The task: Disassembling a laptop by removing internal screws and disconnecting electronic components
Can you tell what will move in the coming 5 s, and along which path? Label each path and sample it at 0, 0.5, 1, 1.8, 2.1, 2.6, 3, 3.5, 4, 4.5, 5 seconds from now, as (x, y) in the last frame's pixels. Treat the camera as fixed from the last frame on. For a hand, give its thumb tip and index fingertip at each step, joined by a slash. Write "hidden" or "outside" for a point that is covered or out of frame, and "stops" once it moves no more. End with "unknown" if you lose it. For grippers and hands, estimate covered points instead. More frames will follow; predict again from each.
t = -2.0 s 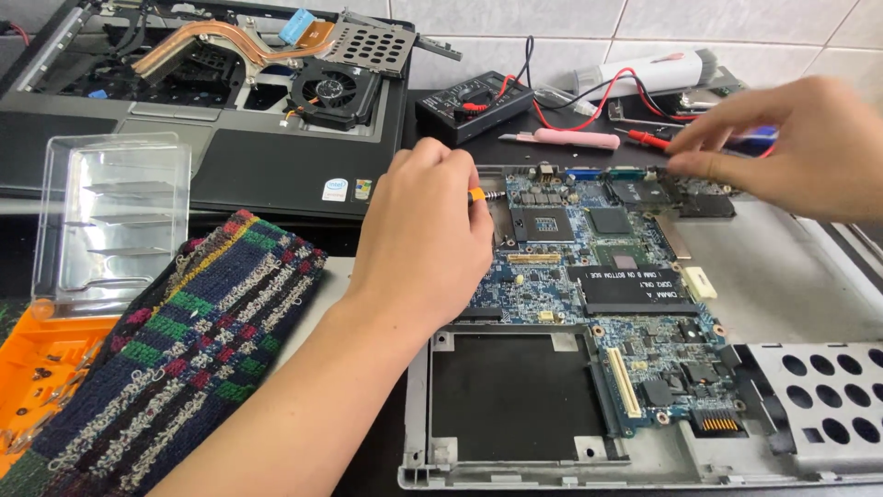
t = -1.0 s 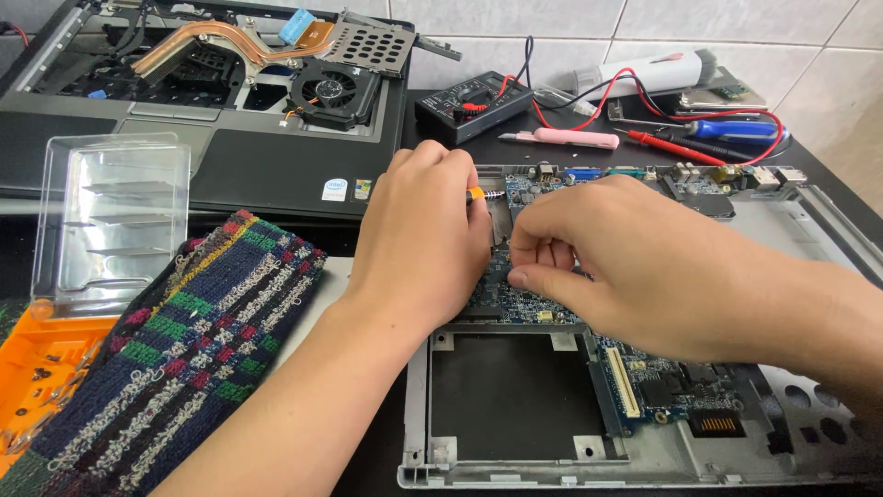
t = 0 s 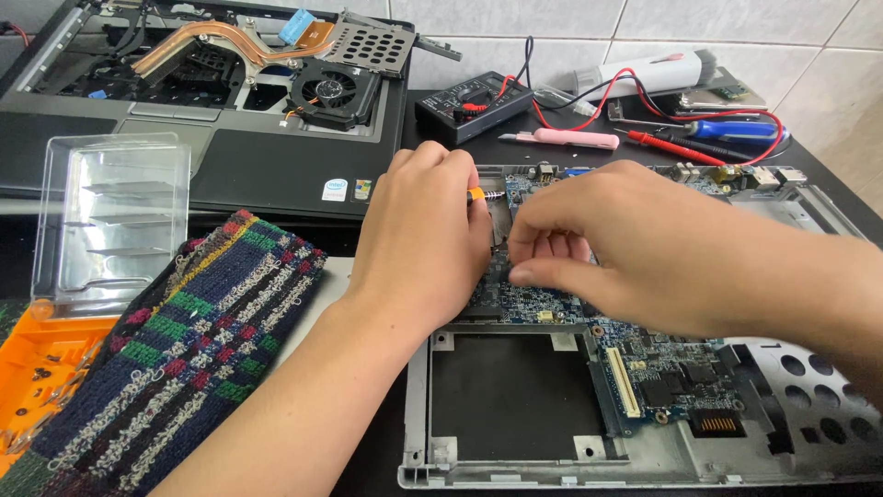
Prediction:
tiny cream plastic connector: hidden hidden (540, 247) (590, 174) (604, 162) (612, 147) hidden hidden hidden hidden hidden
left hand: (472, 199)/(469, 204) (473, 200)/(470, 207) (470, 197)/(470, 206) (471, 198)/(468, 203) (468, 199)/(468, 204) (470, 198)/(467, 207) (474, 197)/(473, 201) (473, 199)/(470, 206) (474, 199)/(471, 201) (471, 197)/(472, 204) (456, 170)/(469, 187)
right hand: (519, 280)/(541, 282) (538, 269)/(549, 283) (546, 238)/(551, 269) (592, 166)/(579, 193) (619, 168)/(589, 162) (632, 165)/(591, 137) (614, 148)/(613, 153) (537, 249)/(524, 268) (535, 248)/(524, 268) (567, 153)/(571, 186) (627, 143)/(627, 103)

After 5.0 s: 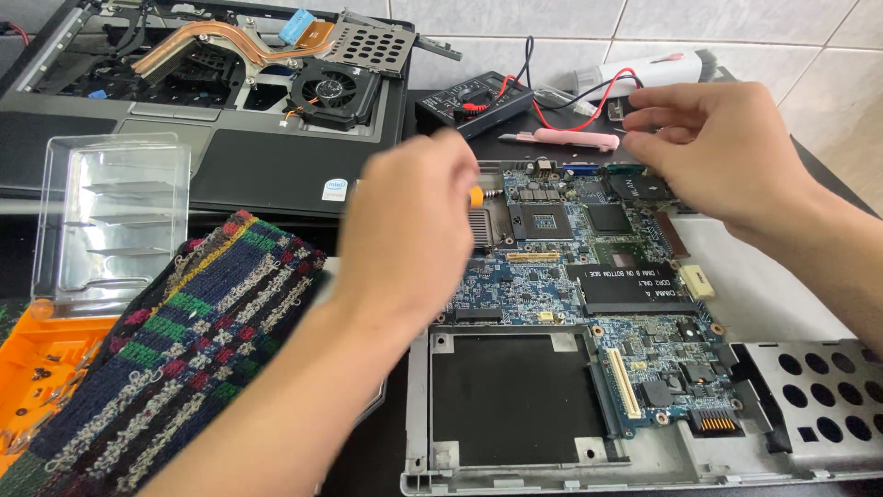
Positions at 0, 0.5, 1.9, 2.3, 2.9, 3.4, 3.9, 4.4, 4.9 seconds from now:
orange and black screwdriver: (476, 196) (494, 232) (435, 238) (441, 253) (433, 249) (444, 257) (448, 263) (453, 260) (444, 255)
left hand: (459, 169)/(471, 186) (536, 252)/(522, 209) (507, 202)/(456, 297) (509, 230)/(451, 298) (505, 220)/(447, 296) (515, 231)/(455, 301) (526, 235)/(482, 296) (526, 236)/(451, 301) (525, 226)/(449, 306)
right hand: (631, 142)/(630, 103) (602, 157)/(597, 144) (542, 241)/(505, 186) (543, 239)/(510, 190) (540, 239)/(509, 192) stops

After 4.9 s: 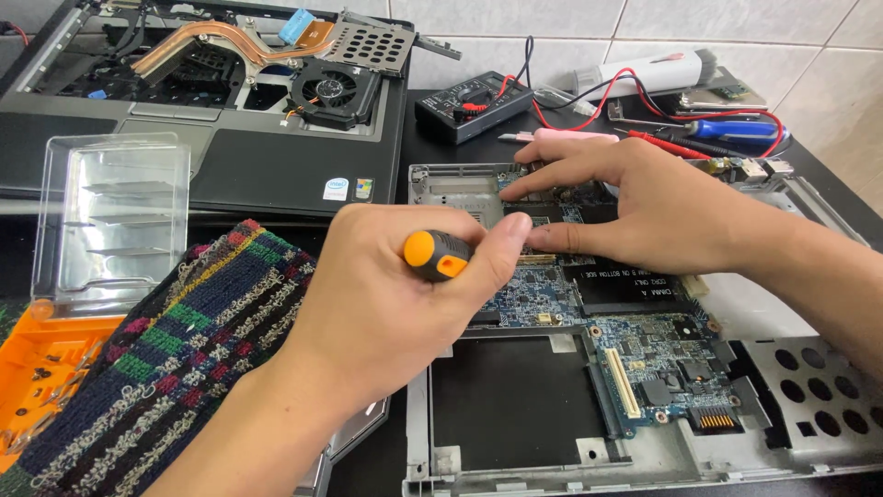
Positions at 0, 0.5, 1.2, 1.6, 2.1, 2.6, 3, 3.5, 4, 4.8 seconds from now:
orange and black screwdriver: (441, 255) (442, 257) (452, 272) (451, 271) (451, 267) (447, 261) (450, 264) (403, 230) (384, 219) (403, 206)
left hand: (522, 227)/(446, 307) (525, 228)/(452, 305) (544, 261)/(510, 294) (538, 250)/(494, 307) (541, 244)/(484, 302) (538, 241)/(496, 300) (542, 241)/(493, 302) (471, 176)/(446, 289) (441, 153)/(422, 266) (446, 192)/(450, 176)
right hand: (532, 241)/(503, 196) (531, 242)/(502, 195) (536, 239)/(502, 197) (530, 237)/(502, 199) (531, 237)/(502, 195) (530, 237)/(504, 195) (530, 237)/(504, 195) (527, 297)/(508, 279) (527, 289)/(516, 292) (547, 176)/(530, 198)

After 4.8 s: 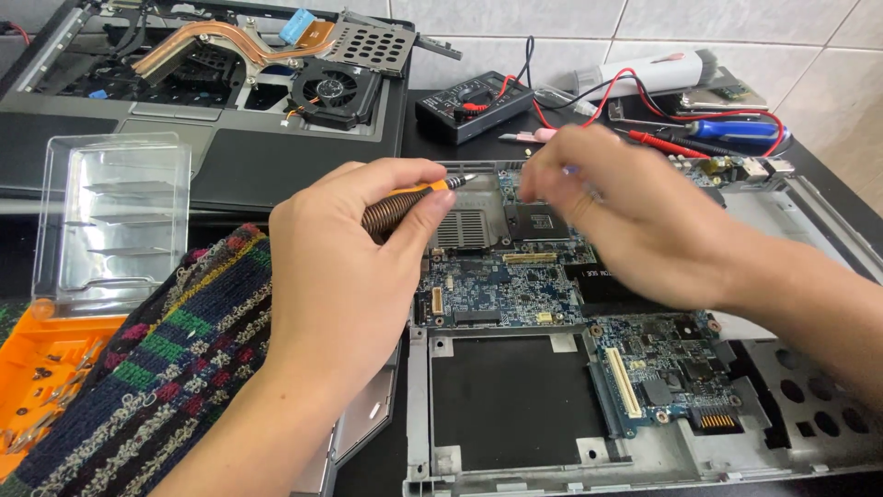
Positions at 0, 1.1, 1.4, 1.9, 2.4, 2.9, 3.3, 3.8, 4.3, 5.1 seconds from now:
orange and black screwdriver: (403, 206) (396, 222) (395, 224) (485, 247) (482, 407) (471, 417) stops
gray laptop base with blue motherboard: (607, 311) (607, 311) (607, 311) (607, 311) (602, 304) (602, 302) (598, 288) (599, 288) (607, 312) (607, 312)
left hand: (446, 192)/(449, 176) (409, 223)/(426, 202) (405, 220)/(425, 209) (525, 257)/(522, 260) (517, 394)/(520, 391) (523, 394)/(510, 410) (531, 394)/(528, 393) (529, 394)/(526, 393) (535, 406)/(529, 414) (544, 417)/(529, 389)
right hand: (547, 176)/(529, 198) (479, 249)/(499, 252) (559, 212)/(577, 230) (644, 437)/(565, 315) (638, 416)/(607, 298) (634, 406)/(661, 368) (630, 382)/(641, 368) (639, 382)/(653, 371) (736, 195)/(739, 194) (641, 214)/(633, 199)

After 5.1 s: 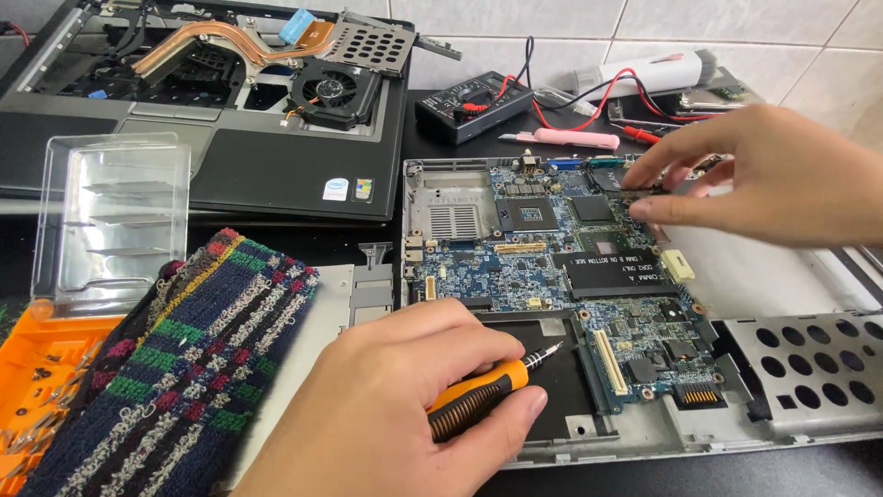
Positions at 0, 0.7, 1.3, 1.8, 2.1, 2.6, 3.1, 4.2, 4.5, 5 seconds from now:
left hand: (537, 393)/(524, 369) (523, 384)/(526, 372) (525, 384)/(524, 376) (526, 388)/(524, 373) (526, 388)/(525, 372) (526, 388)/(525, 372) (544, 190)/(506, 241) (555, 171)/(557, 183) (548, 191)/(572, 170) (537, 183)/(565, 140)
right hand: (634, 210)/(627, 196) (537, 180)/(585, 190) (537, 174)/(568, 194) (545, 186)/(559, 194) (546, 182)/(562, 196) (549, 177)/(559, 192) (576, 122)/(565, 145) (576, 105)/(620, 157) stops

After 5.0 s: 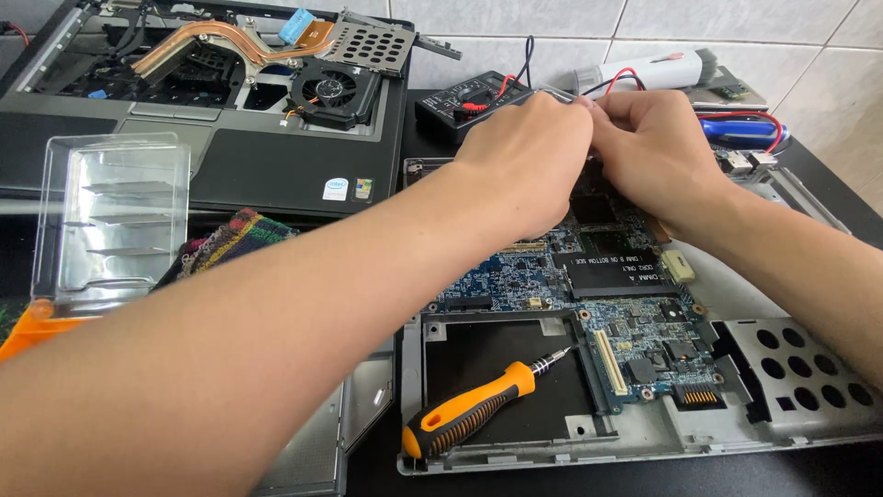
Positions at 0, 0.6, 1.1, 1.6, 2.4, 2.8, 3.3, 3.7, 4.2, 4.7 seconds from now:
left hand: (536, 178)/(565, 134) (560, 181)/(529, 149) (533, 144)/(483, 163) (525, 159)/(516, 185) (524, 161)/(528, 174) (548, 136)/(560, 128) (603, 109)/(601, 88) (608, 101)/(608, 82) (600, 92)/(597, 68) (526, 131)/(537, 135)
right hand: (577, 100)/(619, 149) (568, 110)/(561, 146) (569, 113)/(566, 152) (560, 139)/(550, 145) (548, 176)/(541, 169) (556, 134)/(556, 150) (598, 89)/(586, 127) (606, 99)/(604, 112) (608, 79)/(591, 113) (581, 120)/(588, 131)

